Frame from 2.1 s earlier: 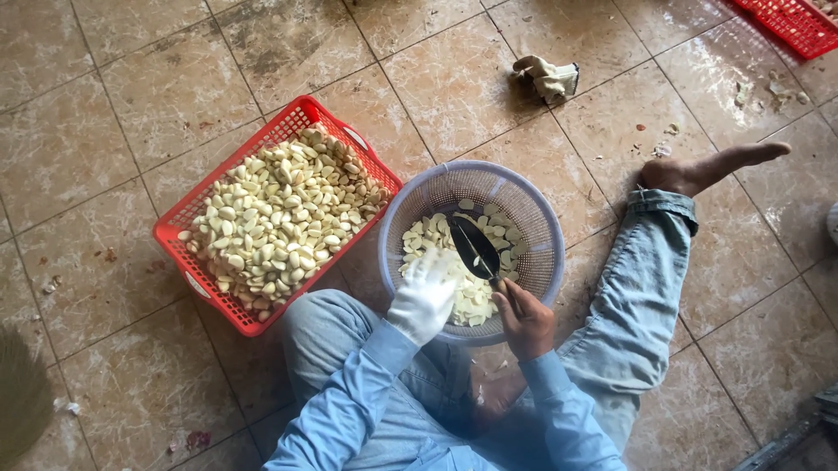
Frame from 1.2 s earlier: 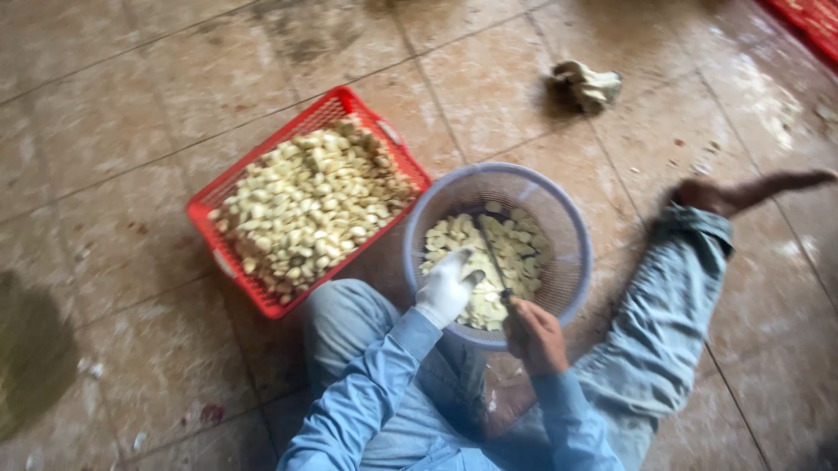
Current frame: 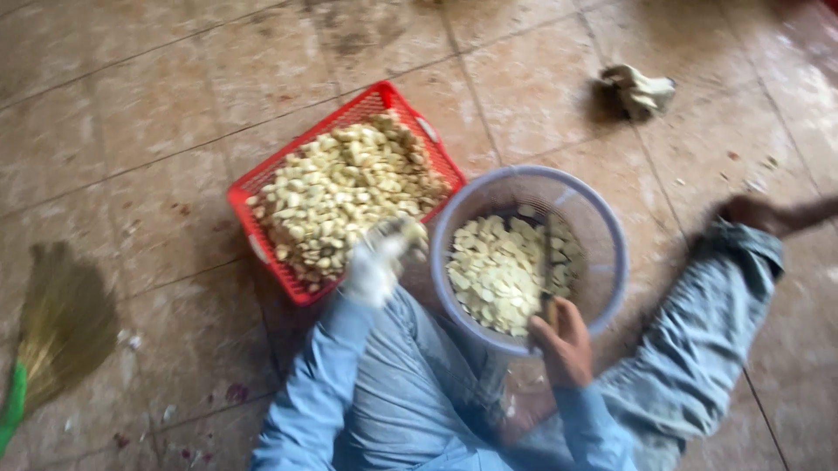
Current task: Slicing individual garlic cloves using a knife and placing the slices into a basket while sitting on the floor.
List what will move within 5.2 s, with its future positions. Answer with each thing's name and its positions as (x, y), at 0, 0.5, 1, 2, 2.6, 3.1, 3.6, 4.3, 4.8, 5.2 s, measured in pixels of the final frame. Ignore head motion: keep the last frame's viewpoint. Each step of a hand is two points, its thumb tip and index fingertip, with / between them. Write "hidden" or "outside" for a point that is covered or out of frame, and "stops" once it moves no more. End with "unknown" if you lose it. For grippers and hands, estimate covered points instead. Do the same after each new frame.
wide-bladed slicing knife: (547, 279) (564, 265) (536, 273) (509, 274) (517, 268) (517, 273) (505, 286) (523, 272) (509, 277) (513, 281)
peeled garlic cloves: (411, 232) (524, 304) (505, 284) (493, 275) (498, 270) (497, 272) hidden hidden hidden hidden
left hand: (406, 236)/(410, 223) (515, 314)/(517, 293) (489, 273)/(501, 264) (499, 271)/(495, 252) (478, 262)/(493, 256) (473, 248)/(489, 258) (486, 229)/(497, 249) (490, 239)/(509, 245) (490, 231)/(511, 239) (490, 236)/(508, 252)
right hand: (534, 322)/(542, 300) (530, 309)/(554, 290) (522, 318)/(540, 303) (515, 310)/(521, 294) (520, 306)/(527, 289) (519, 309)/(527, 290) (512, 324)/(519, 304) (525, 307)/(533, 287) (515, 320)/(524, 300) (519, 322)/(527, 301)

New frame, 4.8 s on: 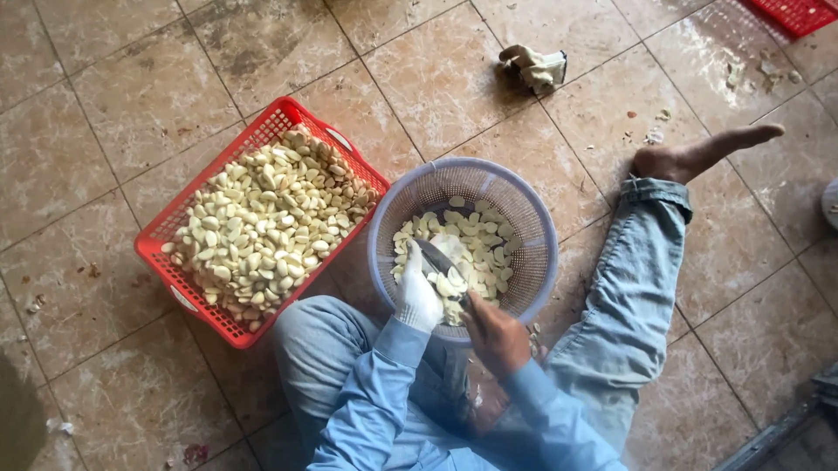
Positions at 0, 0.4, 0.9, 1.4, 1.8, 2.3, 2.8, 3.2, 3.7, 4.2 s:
wide-bladed slicing knife: (448, 272) (453, 275) (477, 263) (495, 259) (494, 259) (482, 265) (450, 284) (453, 284) (457, 280) (491, 259)
left hand: (412, 234)/(437, 235) (414, 238)/(436, 249) (445, 281)/(441, 264) (454, 306)/(451, 299) (441, 236)/(434, 234) (435, 243)/(441, 232) (416, 239)/(422, 250) (436, 254)/(430, 257) (440, 263)/(443, 284) (420, 255)/(418, 250)
right hand: (463, 312)/(467, 290) (467, 313)/(470, 291) (493, 300)/(497, 277) (509, 296)/(513, 274) (509, 293)/(514, 273) (493, 304)/(501, 279) (472, 322)/(475, 298) (474, 320)/(475, 298) (476, 316)/(478, 294) (503, 297)/(511, 275)

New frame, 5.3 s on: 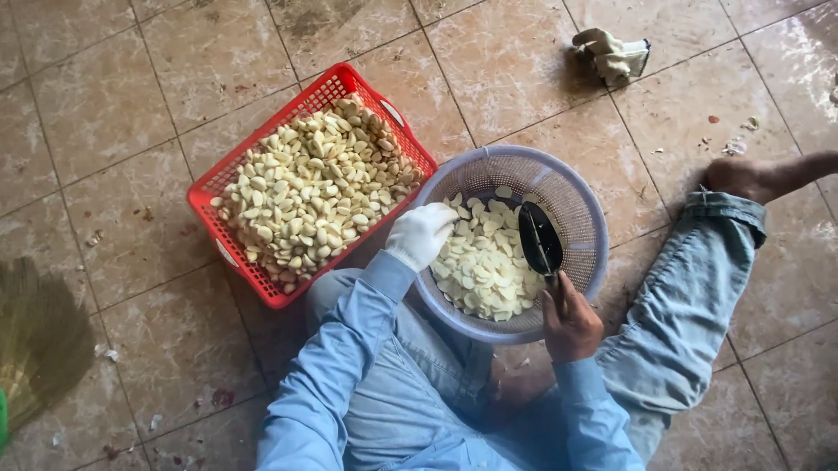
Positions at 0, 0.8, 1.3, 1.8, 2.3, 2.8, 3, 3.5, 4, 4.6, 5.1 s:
wide-bladed slicing knife: (543, 251) (545, 253) (543, 255) (537, 256) (496, 277) (481, 285) (497, 267) (480, 280) (502, 256) (492, 269) (506, 254)
peeled garlic cloves: hidden hidden hidden hidden (456, 248) (469, 261) (474, 267) (479, 262) (484, 257) (473, 262) hidden
left hand: (454, 226)/(459, 216) (474, 227)/(481, 210) (332, 200)/(334, 185) (330, 192)/(325, 196) (444, 253)/(449, 239) (450, 247)/(469, 239) (465, 254)/(482, 254) (452, 249)/(469, 253) (464, 243)/(477, 252) (489, 262)/(470, 237) (480, 259)/(481, 249)
right hand: (541, 292)/(560, 273) (543, 295)/(561, 275) (548, 301)/(565, 278) (541, 302)/(558, 279) (505, 325)/(516, 301) (497, 323)/(504, 298) (505, 309)/(513, 286) (495, 315)/(499, 292) (506, 298)/(517, 279) (499, 307)/(509, 285) (515, 293)/(526, 272)

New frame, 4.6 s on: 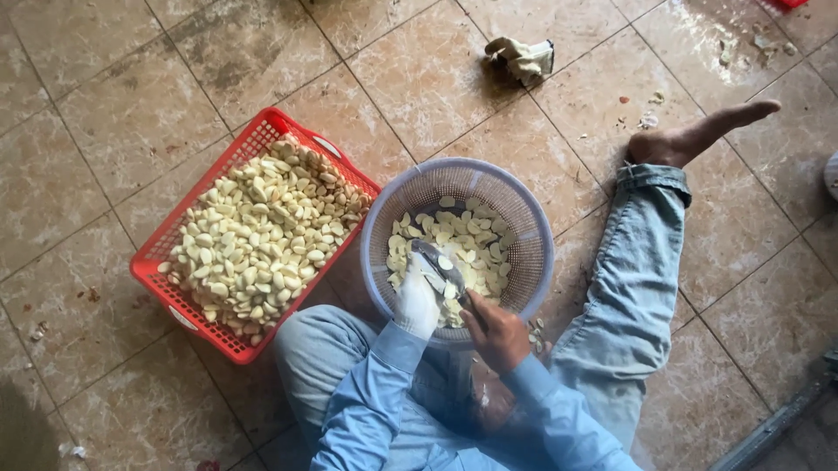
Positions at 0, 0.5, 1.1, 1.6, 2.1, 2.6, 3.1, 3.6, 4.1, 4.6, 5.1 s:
wide-bladed slicing knife: (446, 277) (457, 260) (471, 269) (472, 271) (474, 265) (444, 257) (440, 255) (418, 293) (419, 296) (437, 266) (435, 272)
peeled garlic cloves: hidden hidden hidden hidden hidden (433, 305) (444, 296) (436, 289) (428, 282) (420, 275) (418, 276)
left hand: (445, 272)/(423, 253) (434, 270)/(433, 261) (384, 304)/(380, 297) (287, 277)/(284, 278) (271, 268)/(266, 269) (433, 312)/(430, 301) (459, 289)/(457, 284) (371, 274)/(398, 264) (381, 262)/(395, 268) (403, 264)/(418, 259) (388, 251)/(412, 266)
right hand: (462, 311)/(465, 289) (473, 295)/(478, 273) (492, 302)/(494, 281) (492, 303)/(495, 281) (493, 304)/(499, 278) (451, 296)/(451, 284) (444, 303)/(453, 279) (447, 323)/(448, 301) (439, 324)/(442, 308) (452, 301)/(458, 287) (453, 302)/(458, 290)

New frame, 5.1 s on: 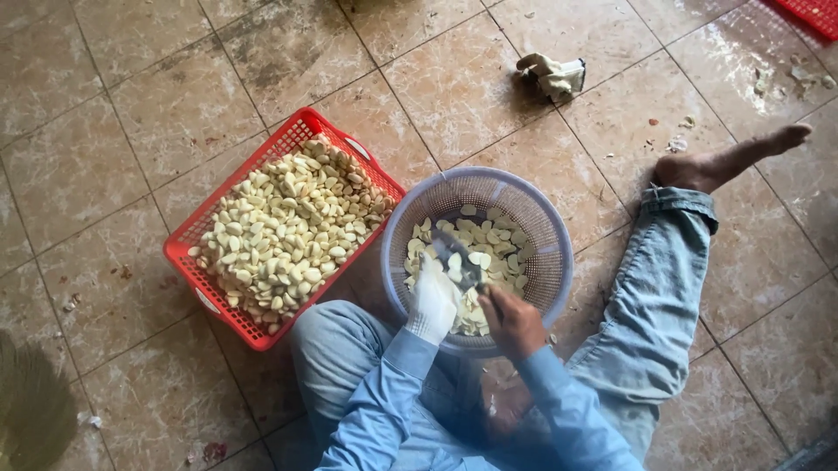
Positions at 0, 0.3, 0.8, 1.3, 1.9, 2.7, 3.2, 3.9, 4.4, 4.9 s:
wide-bladed slicing knife: (462, 267) (464, 264) (478, 261) (497, 262) (499, 260) (500, 261) (496, 264) (449, 277) (463, 261) (463, 266)
peeled garlic cloves: hidden hidden hidden hidden hidden (389, 284) (472, 303) (456, 284) (446, 270) (448, 270)
left hand: (419, 241)/(441, 258) (415, 240)/(443, 260) (475, 291)/(480, 264) (302, 263)/(295, 255) (296, 262)/(298, 252) (395, 292)/(393, 271) (481, 308)/(478, 289) (413, 265)/(430, 263) (415, 246)/(440, 250) (415, 256)/(436, 256)
right hand: (479, 298)/(484, 286) (484, 293)/(490, 278) (495, 299)/(502, 283) (507, 296)/(519, 280) (510, 294)/(521, 279) (492, 309)/(506, 288) (482, 311)/(494, 291) (467, 307)/(473, 290) (473, 296)/(479, 285) (473, 298)/(480, 288)

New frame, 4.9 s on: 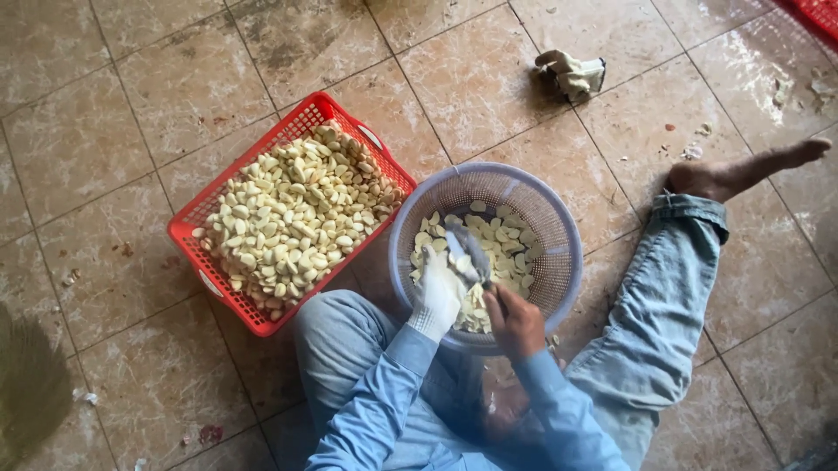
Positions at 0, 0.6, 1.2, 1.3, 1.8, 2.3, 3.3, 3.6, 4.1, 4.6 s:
wide-bladed slicing knife: (473, 262) (470, 256) (470, 266) (472, 267) (513, 257) (522, 255) (482, 267) (463, 279) (466, 272) (478, 252)
left hand: (423, 248)/(444, 249) (436, 247)/(457, 236) (432, 239)/(458, 245) (424, 237)/(453, 241) (446, 238)/(441, 227) (456, 232)/(452, 231) (432, 244)/(450, 239) (431, 232)/(447, 243) (441, 250)/(446, 251) (458, 249)/(461, 250)
right hand: (482, 295)/(488, 285) (484, 289)/(490, 279) (486, 299)/(493, 287) (488, 301)/(495, 288) (523, 293)/(532, 281) (530, 289)/(537, 278) (493, 306)/(502, 293) (480, 314)/(488, 298) (481, 308)/(488, 293) (490, 290)/(496, 278)

